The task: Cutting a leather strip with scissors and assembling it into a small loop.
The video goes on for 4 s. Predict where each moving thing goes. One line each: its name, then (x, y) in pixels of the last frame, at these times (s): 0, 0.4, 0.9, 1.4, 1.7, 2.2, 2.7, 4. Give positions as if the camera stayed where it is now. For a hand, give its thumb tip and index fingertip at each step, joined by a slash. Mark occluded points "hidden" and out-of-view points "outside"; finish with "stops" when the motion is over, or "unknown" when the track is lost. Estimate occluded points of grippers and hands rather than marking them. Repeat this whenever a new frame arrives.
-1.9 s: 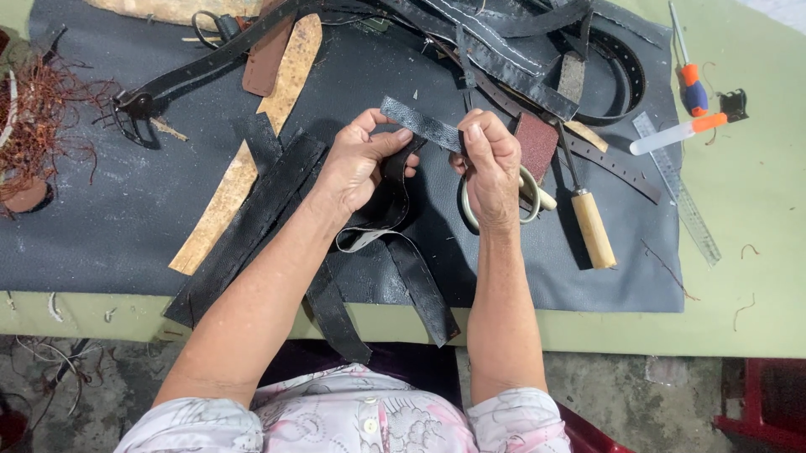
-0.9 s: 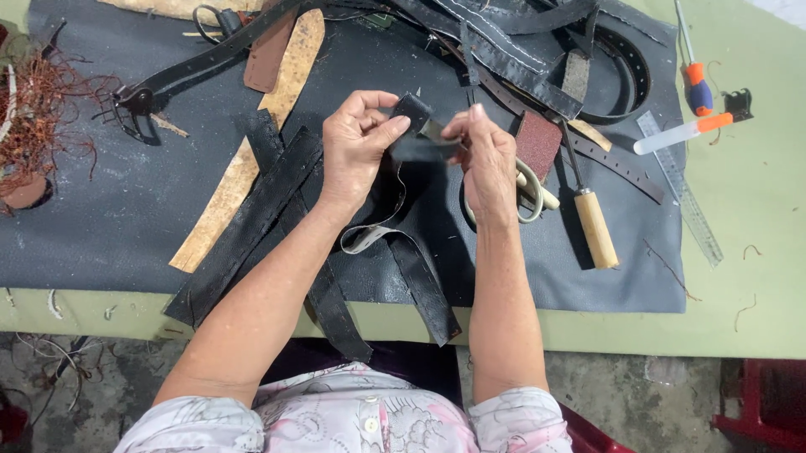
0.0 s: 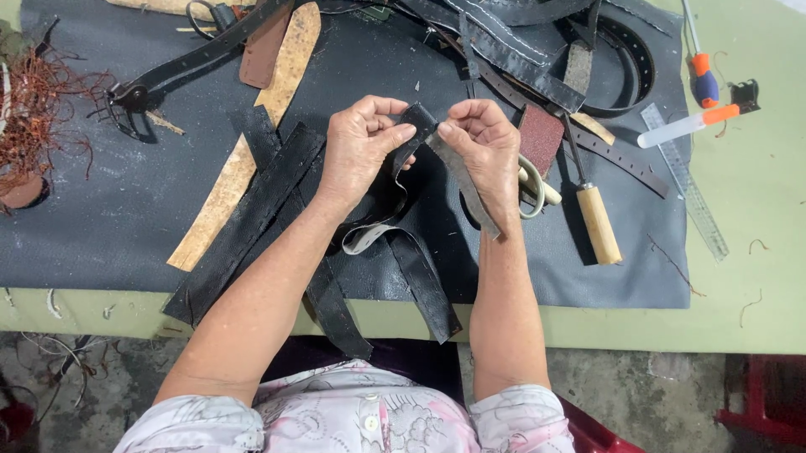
short narrow leather strip: (461, 176) (458, 171) (434, 139) (464, 156) (434, 125) (435, 134) (442, 176) (436, 155)
left hand: (413, 130)/(407, 110) (410, 123)/(404, 108) (411, 126)/(406, 111) (407, 127)/(403, 114) (426, 158)/(426, 140) (425, 159)/(433, 145) (413, 132)/(409, 117) (399, 120)/(395, 113)
right hand: (434, 126)/(450, 111) (437, 123)/(439, 114) (433, 137)/(430, 139) (443, 147)/(437, 132) (440, 133)/(440, 130) (451, 129)/(439, 113) (438, 131)/(431, 110) (453, 135)/(447, 132)

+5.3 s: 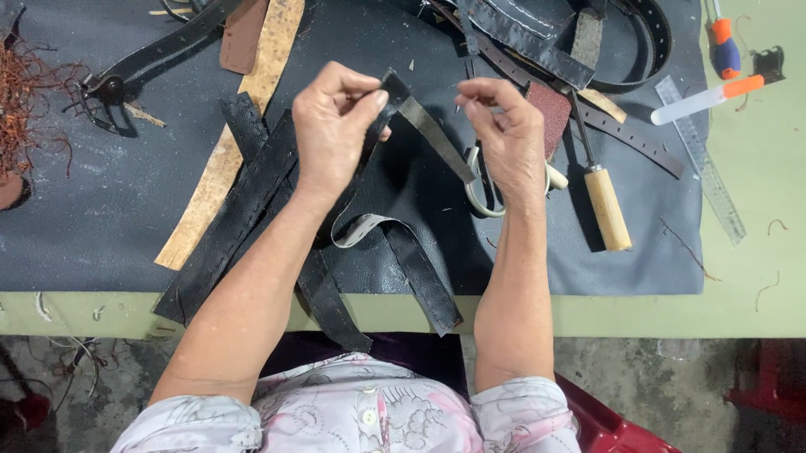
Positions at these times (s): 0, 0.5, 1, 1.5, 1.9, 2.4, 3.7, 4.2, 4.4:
short narrow leather strip: (436, 138) (447, 143) (427, 121) (439, 122) (442, 121) (435, 132) (435, 154) (430, 145) (431, 148)
left hand: (387, 96)/(379, 94) (385, 94)/(373, 93) (397, 107)/(401, 110) (410, 112)/(418, 128) (413, 114)/(417, 133) (408, 135)/(415, 141) (418, 160)/(426, 156) (412, 157)/(422, 153) (412, 157)/(422, 153)
right hand: (463, 108)/(456, 92) (438, 141)/(433, 123) (439, 128)/(452, 142) (453, 117)/(469, 139) (458, 113)/(471, 133) (442, 108)/(450, 110) (434, 143)/(428, 133) (430, 130)/(424, 124) (434, 137)/(424, 131)

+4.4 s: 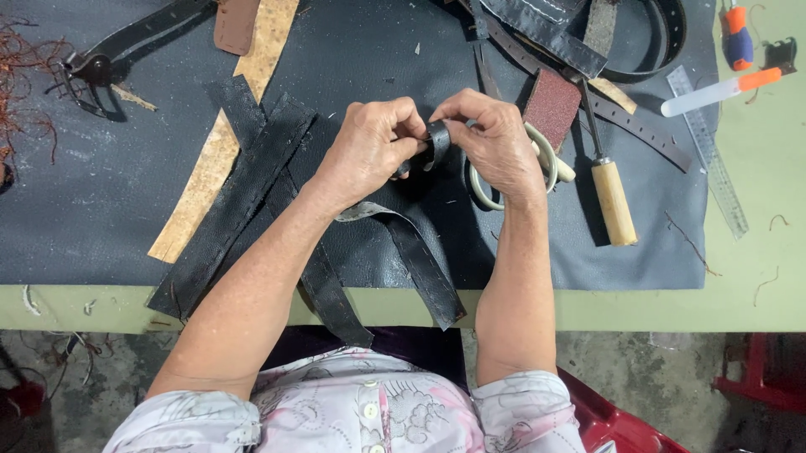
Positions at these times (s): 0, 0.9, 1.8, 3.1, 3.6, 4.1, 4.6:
short narrow leather strip: (438, 137) (420, 90) (406, 73) (408, 82) (398, 78) (398, 101) (405, 98)
left hand: (417, 146)/(429, 143) (395, 98)/(398, 106) (397, 79)/(380, 82) (397, 83)/(392, 72) (387, 75)/(382, 64) (398, 74)/(388, 63) (408, 82)/(401, 69)
right hand: (441, 125)/(432, 119) (440, 108)/(436, 97) (424, 96)/(423, 104) (430, 104)/(436, 109) (439, 104)/(446, 109) (431, 99)/(436, 79) (431, 101)/(433, 84)

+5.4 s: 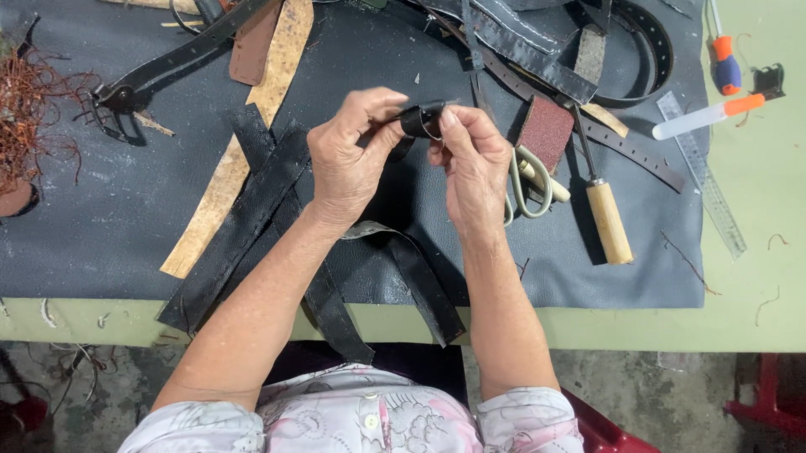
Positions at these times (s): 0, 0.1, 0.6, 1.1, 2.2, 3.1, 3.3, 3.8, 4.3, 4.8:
short narrow leather strip: (416, 122) (415, 123) (414, 124) (411, 120) (414, 122) (425, 121) (384, 113) (365, 69) (364, 80) (360, 63)
left hand: (408, 116)/(400, 96) (410, 120)/(392, 99) (409, 119)/(394, 95) (406, 120)/(395, 101) (399, 124)/(394, 108) (410, 138)/(408, 126) (403, 124)/(399, 119) (400, 114)/(392, 111) (399, 113)/(389, 120) (400, 115)/(395, 113)
right hand: (444, 117)/(440, 114) (442, 120)/(440, 122) (438, 124)/(441, 121) (435, 124)/(440, 114) (432, 123)/(432, 132) (454, 112)/(441, 122) (460, 109)/(448, 101) (430, 121)/(436, 118) (426, 123)/(429, 113) (423, 126)/(429, 119)

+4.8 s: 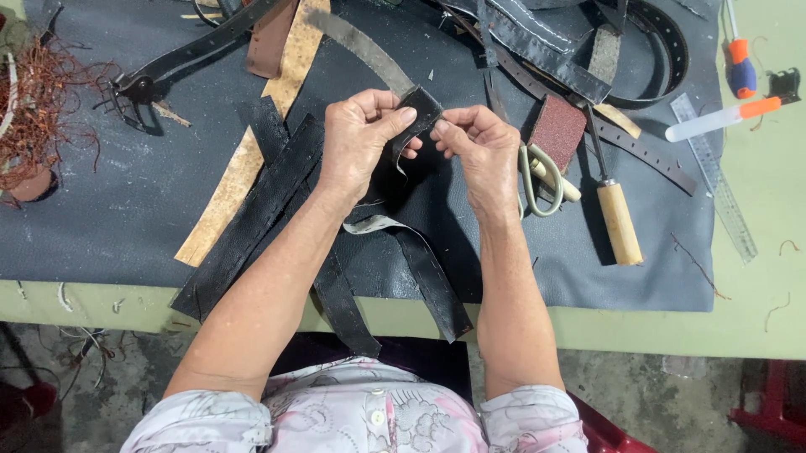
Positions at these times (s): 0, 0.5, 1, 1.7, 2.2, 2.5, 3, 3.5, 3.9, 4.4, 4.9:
short narrow leather strip: (375, 58) (378, 55) (383, 59) (406, 55) (409, 54) (405, 51) (439, 146) (403, 100) (409, 114) (420, 129) (411, 128)
left hand: (414, 111)/(409, 108) (412, 110)/(409, 107) (415, 111)/(412, 108) (432, 133)/(424, 135) (428, 136)/(421, 136) (427, 135)/(420, 133) (402, 109)/(404, 104) (392, 90)/(389, 82) (400, 99)/(399, 94) (415, 108)/(412, 100) (402, 99)/(399, 93)
right hand: (436, 122)/(442, 115) (439, 120)/(443, 114) (446, 125)/(448, 126) (410, 72)/(412, 89) (411, 64)/(410, 78) (407, 59)/(405, 72) (450, 112)/(418, 120) (440, 134)/(444, 124) (470, 120)/(471, 92) (462, 111)/(490, 96) (452, 118)/(453, 106)

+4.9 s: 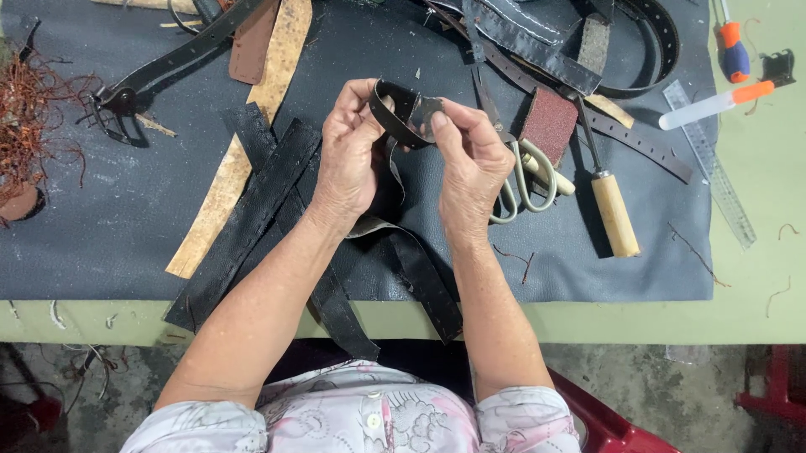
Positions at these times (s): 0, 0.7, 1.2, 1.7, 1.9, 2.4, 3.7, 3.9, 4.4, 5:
short narrow leather strip: (398, 130) (400, 133) (414, 133) (413, 134) (401, 126) (409, 129) stops
left hand: (388, 100)/(384, 95) (397, 103)/(390, 99) (409, 108)/(398, 93) (404, 107)/(395, 101) (387, 98)/(376, 95) (401, 109)/(395, 106) (406, 113)/(400, 112) (405, 115)/(401, 111) (401, 111)/(400, 108) (411, 112)/(403, 110)
right hand: (439, 118)/(440, 105) (434, 122)/(430, 113) (437, 128)/(434, 125) (440, 120)/(439, 110) (435, 122)/(428, 114) (445, 120)/(440, 122) (446, 121)/(444, 119) (446, 121)/(443, 119) (445, 126)/(437, 124) (444, 118)/(439, 117)

